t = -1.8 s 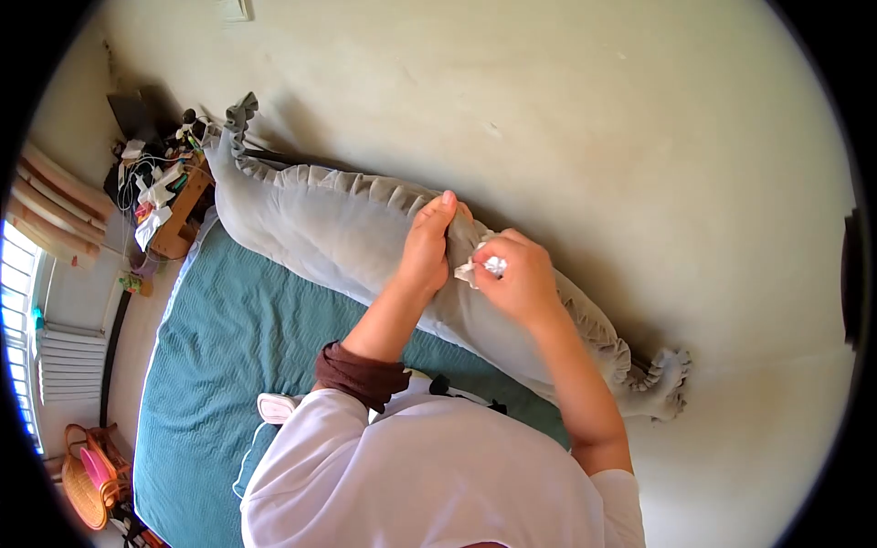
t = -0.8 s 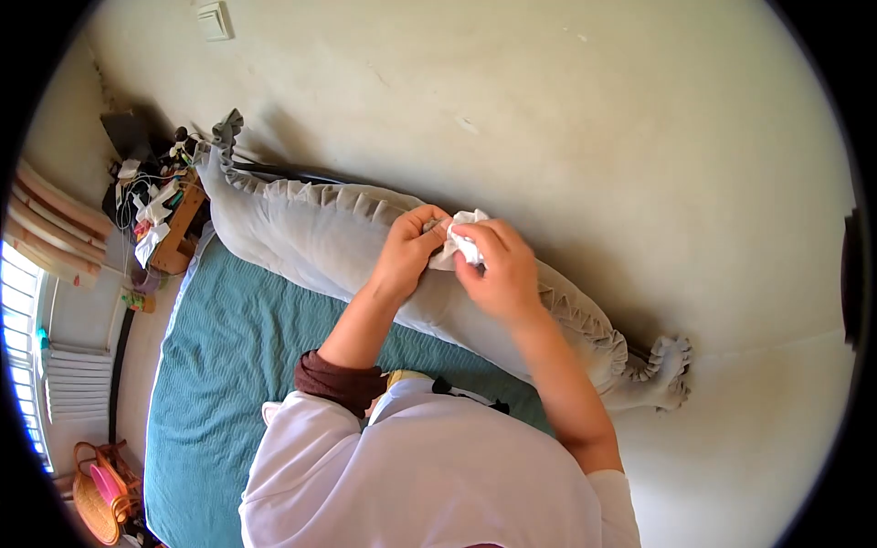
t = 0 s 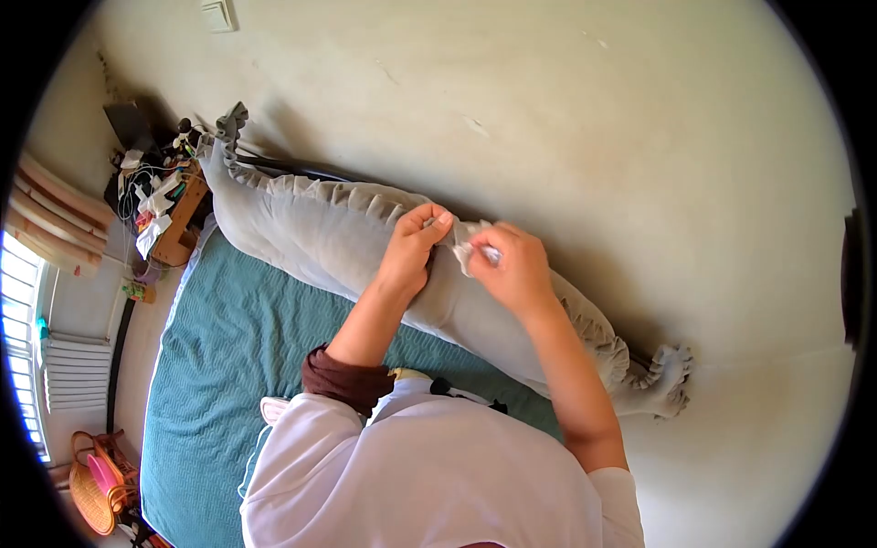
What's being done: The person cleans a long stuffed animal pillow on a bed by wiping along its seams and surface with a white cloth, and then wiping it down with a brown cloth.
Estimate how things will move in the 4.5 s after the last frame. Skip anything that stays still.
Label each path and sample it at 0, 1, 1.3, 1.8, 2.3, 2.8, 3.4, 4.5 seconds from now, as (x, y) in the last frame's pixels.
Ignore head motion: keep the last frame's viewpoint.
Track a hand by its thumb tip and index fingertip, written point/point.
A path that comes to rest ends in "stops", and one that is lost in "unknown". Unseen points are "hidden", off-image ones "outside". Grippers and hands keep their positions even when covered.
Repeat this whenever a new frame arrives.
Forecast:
crumpled white cloth: (474, 251) (508, 223) (438, 240) (445, 259) (454, 236) (485, 208) (427, 228) (436, 231)
long gray ruffled pillow: (448, 281) (415, 278) (409, 273) (407, 272) (405, 270) (413, 273) (409, 269) (406, 263)
left hand: (450, 212)/(452, 222) (419, 210)/(416, 222) (406, 192)/(416, 209) (393, 188)/(410, 194) (388, 184)/(403, 202) (389, 184)/(405, 198) (388, 188)/(406, 192) (387, 188)/(399, 209)
right hand: (478, 250)/(478, 246) (502, 230)/(496, 218) (439, 238)/(438, 230) (446, 255)/(450, 246) (458, 233)/(456, 226) (480, 224)/(479, 209) (428, 238)/(423, 223) (441, 249)/(438, 236)

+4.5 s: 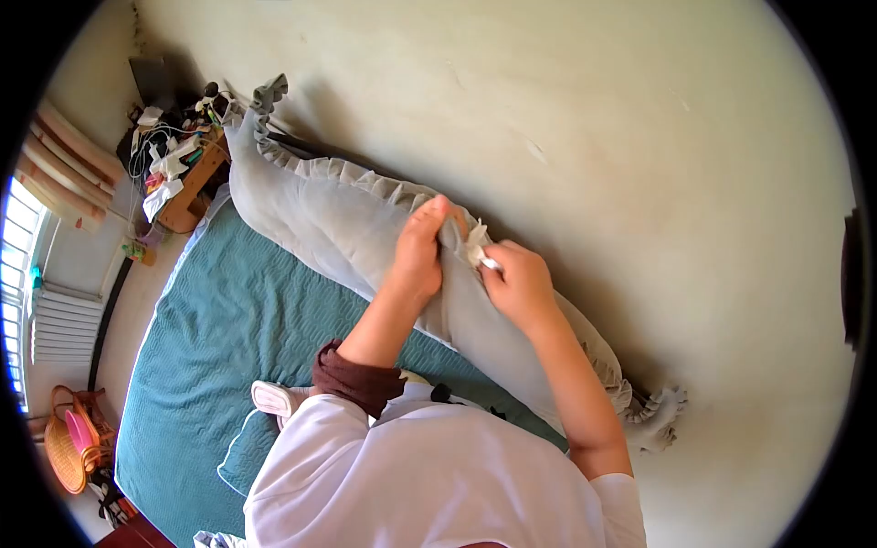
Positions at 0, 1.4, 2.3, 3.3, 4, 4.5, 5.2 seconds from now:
crumpled white cloth: (480, 249) (524, 238) (416, 231) (467, 241) (455, 243) (518, 224) (433, 238)
long gray ruffled pillow: (451, 279) (428, 275) (410, 274) (417, 272) (418, 274) (425, 274) (415, 270)
left hand: (440, 198)/(449, 222) (424, 225)/(419, 206) (388, 178)/(401, 189) (406, 172)/(419, 190) (400, 179)/(416, 194) (435, 215)/(437, 209) (417, 188)/(422, 198)
right hand: (481, 267)/(480, 255) (532, 231)/(522, 217) (416, 235)/(413, 229) (466, 237)/(471, 226) (452, 242)/(454, 234) (517, 216)/(515, 196) (436, 235)/(437, 224)

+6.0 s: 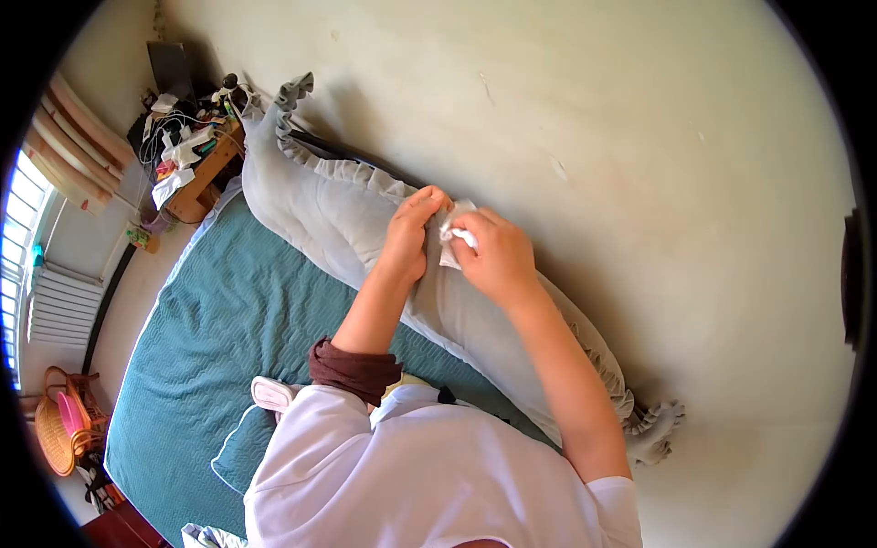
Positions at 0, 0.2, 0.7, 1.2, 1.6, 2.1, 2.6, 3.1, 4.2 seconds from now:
crumpled white cloth: (456, 236) (515, 272) (565, 246) (499, 258) (500, 255) (490, 241) (471, 250) (591, 255) (515, 282)
long gray ruffled pillow: (444, 281) (447, 281) (467, 285) (453, 283) (452, 282) (457, 285) (460, 291) (473, 289) (468, 290)
left hand: (437, 192)/(447, 206) (442, 192)/(450, 203) (462, 236)/(457, 232) (459, 214)/(463, 222) (447, 211)/(457, 226) (449, 206)/(455, 225) (444, 201)/(451, 219) (485, 255)/(489, 231) (480, 229)/(484, 237)
right hand: (466, 241)/(462, 233) (521, 264)/(521, 255) (567, 239)/(565, 227) (499, 262)/(500, 247) (502, 254)/(500, 245) (496, 245)/(493, 234) (472, 261)/(473, 245) (593, 252)/(590, 236) (511, 280)/(514, 269)

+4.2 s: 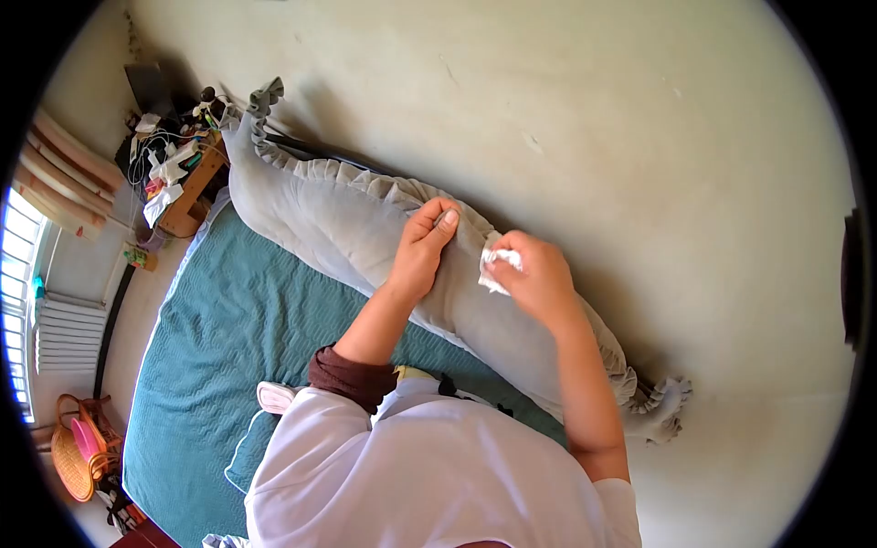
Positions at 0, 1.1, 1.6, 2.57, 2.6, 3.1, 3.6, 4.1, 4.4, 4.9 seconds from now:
crumpled white cloth: (497, 266) (533, 282) (505, 275) (494, 279) (495, 283) (498, 248) (499, 256) (594, 254) (553, 259) (515, 270)
long gray ruffled pillow: (448, 278) (468, 286) (465, 286) (459, 285) (460, 284) (465, 283) (461, 280) (474, 287) stops
left hand: (455, 214)/(460, 222) (465, 218)/(470, 218) (468, 224)/(472, 220) (470, 263)/(475, 280) (474, 264)/(473, 284) (476, 272)/(498, 277) (466, 273)/(486, 279) (505, 276)/(503, 292) (489, 282)/(492, 290) (484, 290)/(506, 289)
right hand: (492, 264)/(496, 252) (528, 278)/(536, 276) (500, 281)/(510, 271) (500, 317)/(491, 294) (504, 321)/(494, 299) (499, 266)/(497, 257) (497, 273)/(499, 268) (592, 255)/(606, 239) (559, 275)/(565, 254) (522, 280)/(522, 270)

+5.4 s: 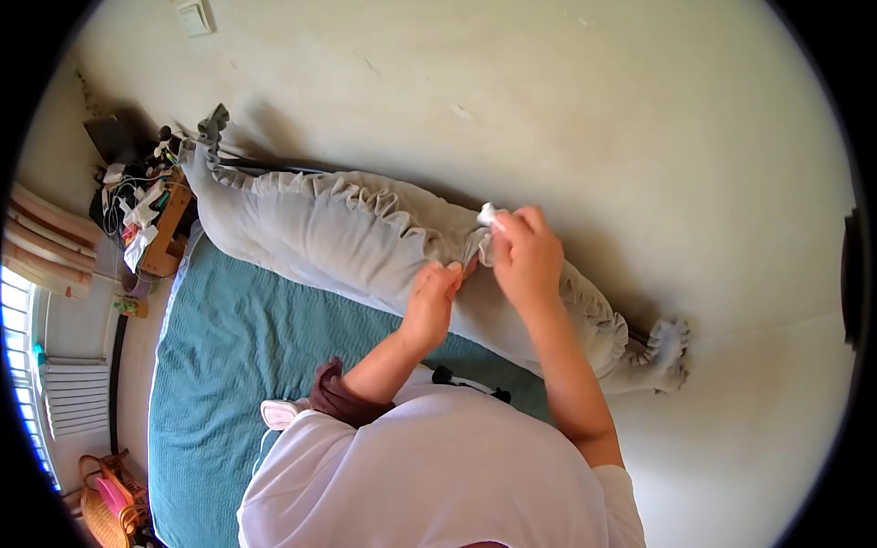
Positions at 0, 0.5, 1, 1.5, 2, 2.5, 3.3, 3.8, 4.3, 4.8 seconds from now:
crumpled white cloth: (491, 218) (450, 242) (497, 228) (512, 258) (479, 260) (510, 261) (499, 240) (467, 245) (487, 227) (476, 256)
left hand: (451, 264)/(448, 281) (450, 279)/(450, 283) (445, 273)/(463, 260) (473, 268)/(486, 276) (458, 268)/(482, 271) (450, 259)/(476, 256) (455, 260)/(483, 257) (450, 247)/(473, 259) (458, 261)/(466, 277) (455, 259)/(461, 276)
right hand: (496, 229)/(493, 220) (453, 258)/(450, 249) (506, 231)/(500, 223) (507, 267)/(510, 254) (482, 279)/(483, 261) (500, 268)/(512, 254) (504, 248)/(506, 236) (470, 255)/(473, 247) (485, 242)/(492, 240) (484, 261)/(489, 251)

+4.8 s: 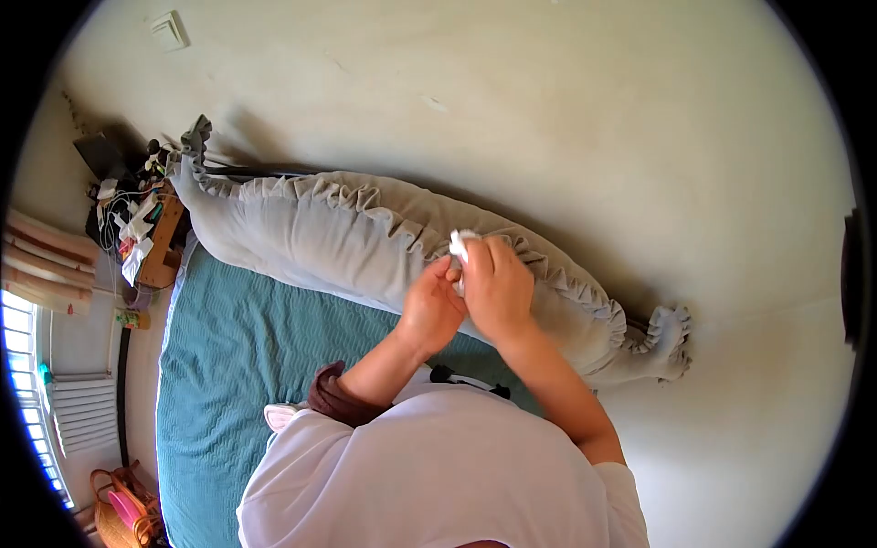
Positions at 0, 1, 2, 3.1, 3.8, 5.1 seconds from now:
crumpled white cloth: (459, 251) (480, 253) (491, 270) (554, 258) (522, 280) (507, 257)
long gray ruffled pillow: (430, 252) (442, 254) (430, 257) (467, 269) stops
left hand: (440, 254)/(445, 273) (454, 258)/(454, 248) (452, 258)/(453, 250) (459, 293)/(468, 298) (503, 285)/(512, 292) (495, 275)/(523, 276)
right hand: (468, 256)/(472, 245) (501, 268)/(498, 258) (500, 280)/(496, 269) (547, 281)/(561, 257) (524, 303)/(524, 288) (511, 279)/(516, 271)

